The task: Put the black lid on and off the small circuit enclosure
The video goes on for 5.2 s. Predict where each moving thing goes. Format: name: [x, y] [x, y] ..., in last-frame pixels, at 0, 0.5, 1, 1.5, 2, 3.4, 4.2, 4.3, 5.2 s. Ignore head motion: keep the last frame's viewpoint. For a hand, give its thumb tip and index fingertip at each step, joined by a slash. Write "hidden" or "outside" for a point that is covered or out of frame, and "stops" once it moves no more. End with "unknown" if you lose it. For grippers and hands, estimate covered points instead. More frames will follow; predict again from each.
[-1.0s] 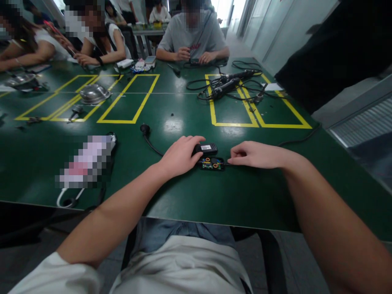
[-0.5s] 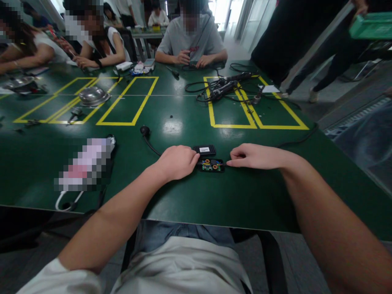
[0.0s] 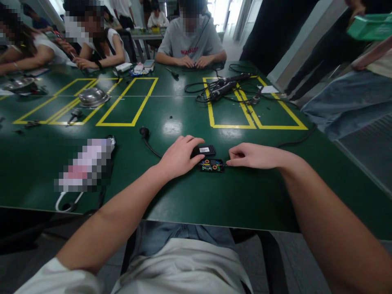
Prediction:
black lid with white label: [205, 151] [203, 145] [213, 162] [203, 152] [204, 152] [214, 162] [204, 151] [204, 151] [210, 146]
left hand: [202, 154]/[203, 145] [200, 150]/[205, 143] [208, 170]/[217, 163] [198, 151]/[199, 142] [199, 152]/[188, 163] [211, 166]/[215, 161] [202, 154]/[189, 164] [202, 154]/[189, 163] [207, 151]/[212, 140]

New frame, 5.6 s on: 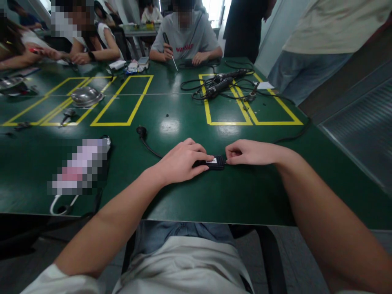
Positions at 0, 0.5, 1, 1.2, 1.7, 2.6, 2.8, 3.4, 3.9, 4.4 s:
black lid with white label: [212, 161] [199, 149] [199, 148] [199, 148] [199, 148] [212, 161] [212, 159] [202, 149] stops
left hand: [208, 168]/[214, 162] [195, 151]/[197, 141] [198, 154]/[186, 161] [198, 157]/[187, 161] [196, 152]/[201, 147] [206, 168]/[214, 161] [207, 164]/[214, 153] [196, 151]/[185, 161] [199, 150]/[188, 161] [198, 152]/[203, 146]

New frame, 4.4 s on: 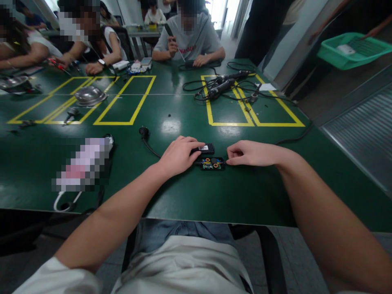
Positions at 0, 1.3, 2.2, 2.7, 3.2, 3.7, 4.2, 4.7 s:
black lid with white label: [203, 149] [214, 161] [211, 151] [201, 149] stops
left hand: [199, 152]/[204, 147] [210, 170]/[217, 158] [208, 159]/[211, 146] [195, 162]/[186, 167] [196, 160]/[181, 166] [193, 161]/[179, 170] stops
right hand: [222, 166]/[236, 164] [227, 166]/[237, 165] [226, 167]/[236, 166] [222, 167]/[240, 168] [223, 167]/[242, 167] [233, 163]/[248, 167] [232, 168]/[245, 170] [234, 168]/[245, 169]

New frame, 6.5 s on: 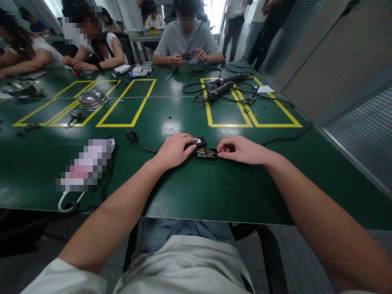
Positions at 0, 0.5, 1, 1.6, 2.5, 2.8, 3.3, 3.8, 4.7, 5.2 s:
black lid with white label: [195, 142] [207, 141] [207, 152] [206, 154] [194, 143] [194, 143] [194, 143] [206, 145] [192, 143] [193, 143]
left hand: [195, 145]/[198, 142] [204, 149]/[209, 139] [205, 158]/[211, 153] [203, 159]/[208, 154] [192, 154]/[180, 161] [193, 152]/[182, 160] [194, 150]/[187, 147] [202, 151]/[210, 142] [191, 145]/[194, 140] [193, 149]/[184, 156]
right hand: [215, 157]/[218, 156] [219, 159]/[219, 157] [218, 160]/[220, 158] [218, 161]/[219, 159] [215, 160]/[230, 161] stops

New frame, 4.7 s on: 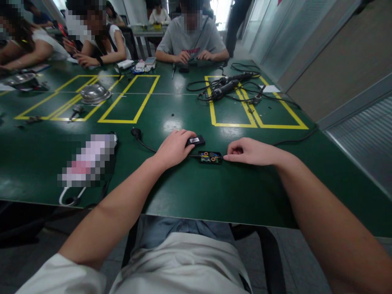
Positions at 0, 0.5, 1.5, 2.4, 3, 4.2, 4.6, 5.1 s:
black lid with white label: [194, 141] [196, 141] [212, 146] [199, 143] [200, 143] [212, 154] [201, 143] [200, 144]
left hand: [193, 144]/[196, 138] [195, 147]/[186, 154] [208, 152]/[216, 144] [197, 145]/[200, 143] [197, 145]/[187, 156] [207, 159]/[214, 154] [199, 147]/[202, 141] [199, 150]/[184, 157]

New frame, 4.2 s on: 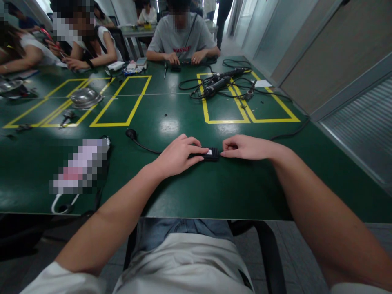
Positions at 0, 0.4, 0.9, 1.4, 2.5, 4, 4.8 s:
black lid with white label: [206, 153] [195, 142] [194, 143] [194, 143] [190, 142] [208, 152] [208, 152]
left hand: [202, 158]/[209, 153] [193, 146]/[196, 141] [194, 150]/[179, 158] [193, 150]/[181, 154] [188, 146]/[192, 141] [203, 158]/[211, 151] [203, 157]/[213, 148]

